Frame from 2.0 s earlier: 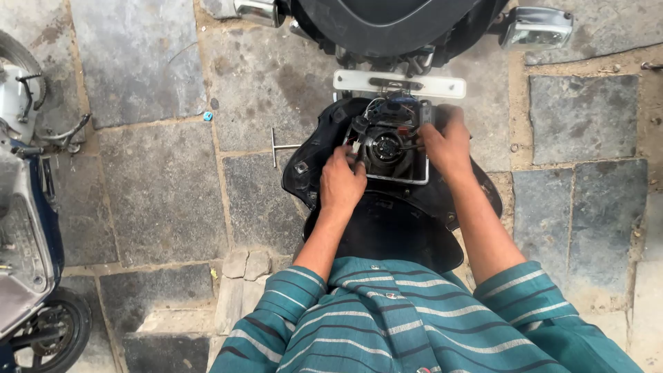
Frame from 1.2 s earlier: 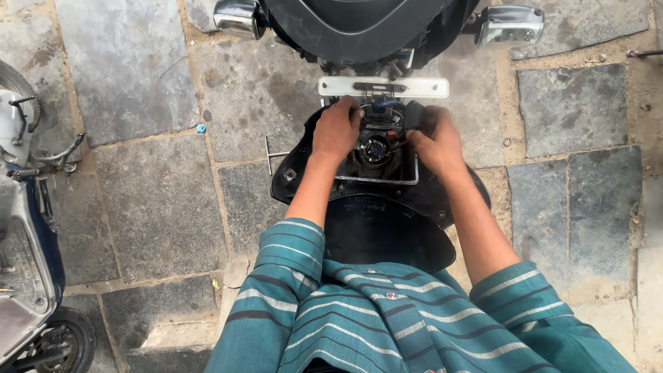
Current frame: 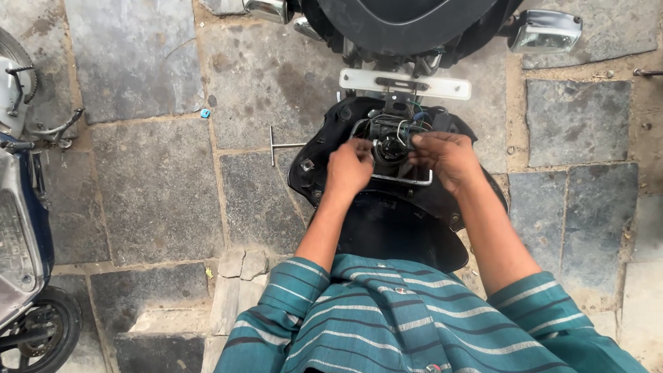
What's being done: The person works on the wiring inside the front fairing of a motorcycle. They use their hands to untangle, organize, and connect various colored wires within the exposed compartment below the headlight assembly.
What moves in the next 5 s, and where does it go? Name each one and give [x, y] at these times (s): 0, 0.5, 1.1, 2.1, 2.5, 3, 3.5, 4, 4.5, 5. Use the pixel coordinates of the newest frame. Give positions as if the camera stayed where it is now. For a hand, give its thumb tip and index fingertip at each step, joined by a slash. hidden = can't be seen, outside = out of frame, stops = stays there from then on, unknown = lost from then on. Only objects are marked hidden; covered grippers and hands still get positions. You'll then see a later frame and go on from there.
black headlight fairing: [392, 191] [392, 191] [392, 191] [396, 187] [398, 188] stops
left hand: [367, 155]/[368, 145] [368, 157]/[369, 141] [364, 137]/[368, 118] [354, 120]/[366, 109] [370, 126]/[381, 121] [369, 128]/[365, 119] [365, 125]/[365, 132] [363, 112]/[382, 99] [365, 147]/[368, 129] [374, 157]/[371, 132]
right hand: [419, 139]/[415, 137] [418, 122]/[415, 126] [420, 116]/[416, 120] [417, 153]/[419, 149] stops

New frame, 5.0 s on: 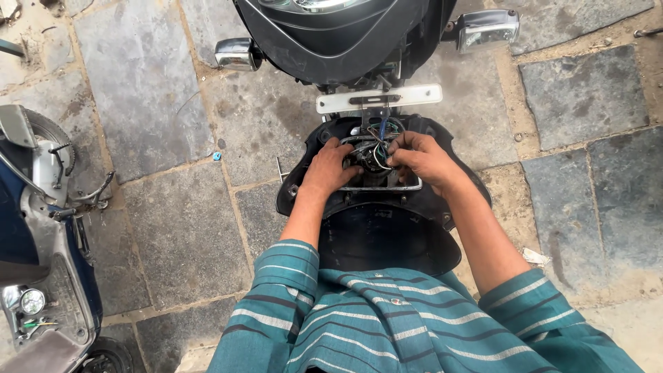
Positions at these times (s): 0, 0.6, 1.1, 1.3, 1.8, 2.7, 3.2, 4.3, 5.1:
bundle of colored wires with connectors: [382, 143] [382, 142] [380, 142] [381, 143] [382, 142] [381, 142] [379, 140] [374, 132] [365, 121]
left hand: [359, 172]/[352, 148] [351, 155]/[351, 144] [345, 152]/[346, 146] [355, 170]/[348, 151] [341, 159]/[349, 148] [343, 157]/[345, 143] [347, 158]/[348, 141] [362, 147]/[352, 142] [328, 113]/[343, 121]
right hand: [392, 159]/[392, 154] [392, 158]/[392, 153] [392, 157]/[391, 153] [392, 156]/[391, 151] [392, 156]/[392, 153] [392, 156]/[392, 153] [390, 153]/[390, 148] [380, 165]/[374, 134] [396, 132]/[410, 97]

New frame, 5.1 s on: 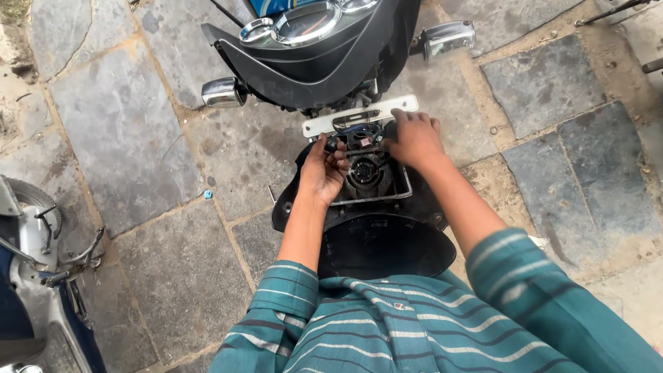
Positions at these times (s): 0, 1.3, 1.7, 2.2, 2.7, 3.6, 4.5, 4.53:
small black relay box: [390, 133] [380, 155] [381, 158] [373, 154] [369, 152] [363, 145] [338, 147] [338, 146]
left hand: [321, 137]/[336, 142] [347, 138]/[362, 137] [358, 141]/[365, 142] [347, 130]/[361, 141] [344, 125]/[360, 139] [353, 130]/[360, 142] [322, 130]/[334, 140] [321, 130]/[334, 139]
right hand: [388, 144]/[396, 110] [383, 166]/[388, 149] [381, 170]/[386, 150] [372, 166]/[379, 147] [367, 163]/[376, 146] [367, 157]/[373, 141] [407, 154]/[408, 135] [411, 155]/[412, 138]

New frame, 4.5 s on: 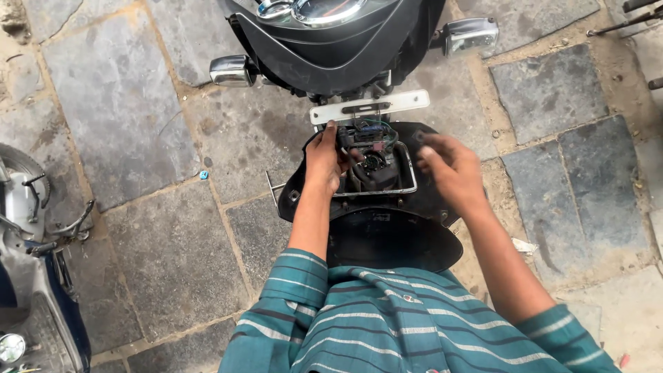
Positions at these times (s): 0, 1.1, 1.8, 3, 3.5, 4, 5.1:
bundle of colored wires with connectors: [370, 134] [373, 143] [367, 124] [363, 118] [363, 120] [360, 127] [369, 117]
small black relay box: [347, 140] hidden hidden hidden hidden [356, 187] [356, 187]
left hand: [331, 123]/[343, 133] [343, 98]/[352, 109] [342, 94]/[358, 97] [349, 102]/[367, 99] [353, 107]/[365, 104] [337, 107]/[344, 108] [328, 81]/[326, 78]
right hand: [421, 154]/[422, 137] [384, 163]/[387, 142] [374, 120]/[382, 113] [366, 120]/[374, 113] [367, 120]/[373, 113] [377, 132]/[384, 106] [386, 119]/[391, 72]

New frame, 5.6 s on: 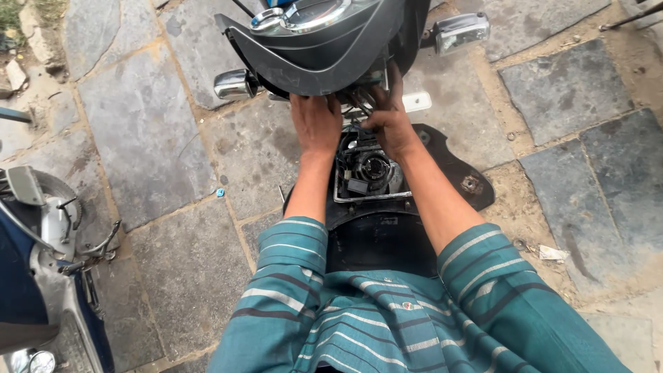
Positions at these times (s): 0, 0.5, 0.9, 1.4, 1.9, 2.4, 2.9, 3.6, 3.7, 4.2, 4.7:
bundle of colored wires with connectors: [356, 108] [360, 101] [356, 102] [373, 101] [383, 91] [378, 89] [382, 89] [378, 88] [378, 86] [379, 91] [385, 99]
left hand: [333, 97]/[321, 80] [338, 104]/[325, 87] [335, 112]/[323, 98] [381, 105]/[367, 77] [378, 97]/[370, 90] [365, 79]/[352, 72] [368, 90]/[376, 78] [377, 98]/[371, 84] [376, 99]/[371, 85] [374, 104]/[370, 87] [379, 104]/[375, 89]
right hand: [371, 121]/[392, 59] [358, 113]/[390, 51] [368, 121]/[373, 77] [368, 117]/[375, 84] [395, 105]/[394, 77] [385, 88]/[387, 89] [383, 97]/[383, 91] [391, 90]/[398, 65] [387, 87]/[396, 66] [384, 91]/[397, 82] [404, 102]/[407, 96]

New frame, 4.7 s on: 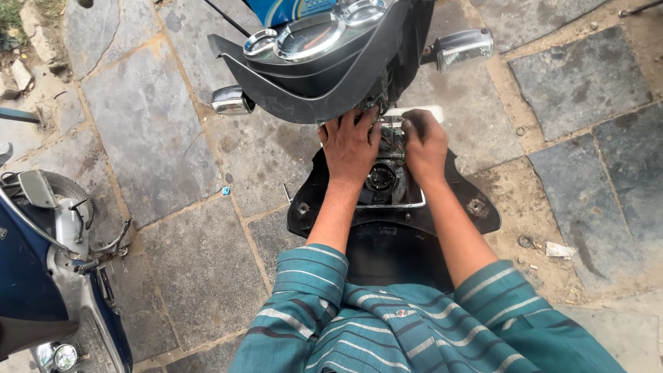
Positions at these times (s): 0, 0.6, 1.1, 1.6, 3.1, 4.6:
right hand: [405, 122]/[408, 116] [394, 115]/[396, 107] [379, 106]/[383, 111] [382, 112]/[382, 110] [417, 102]/[402, 100] [449, 158]/[453, 149]

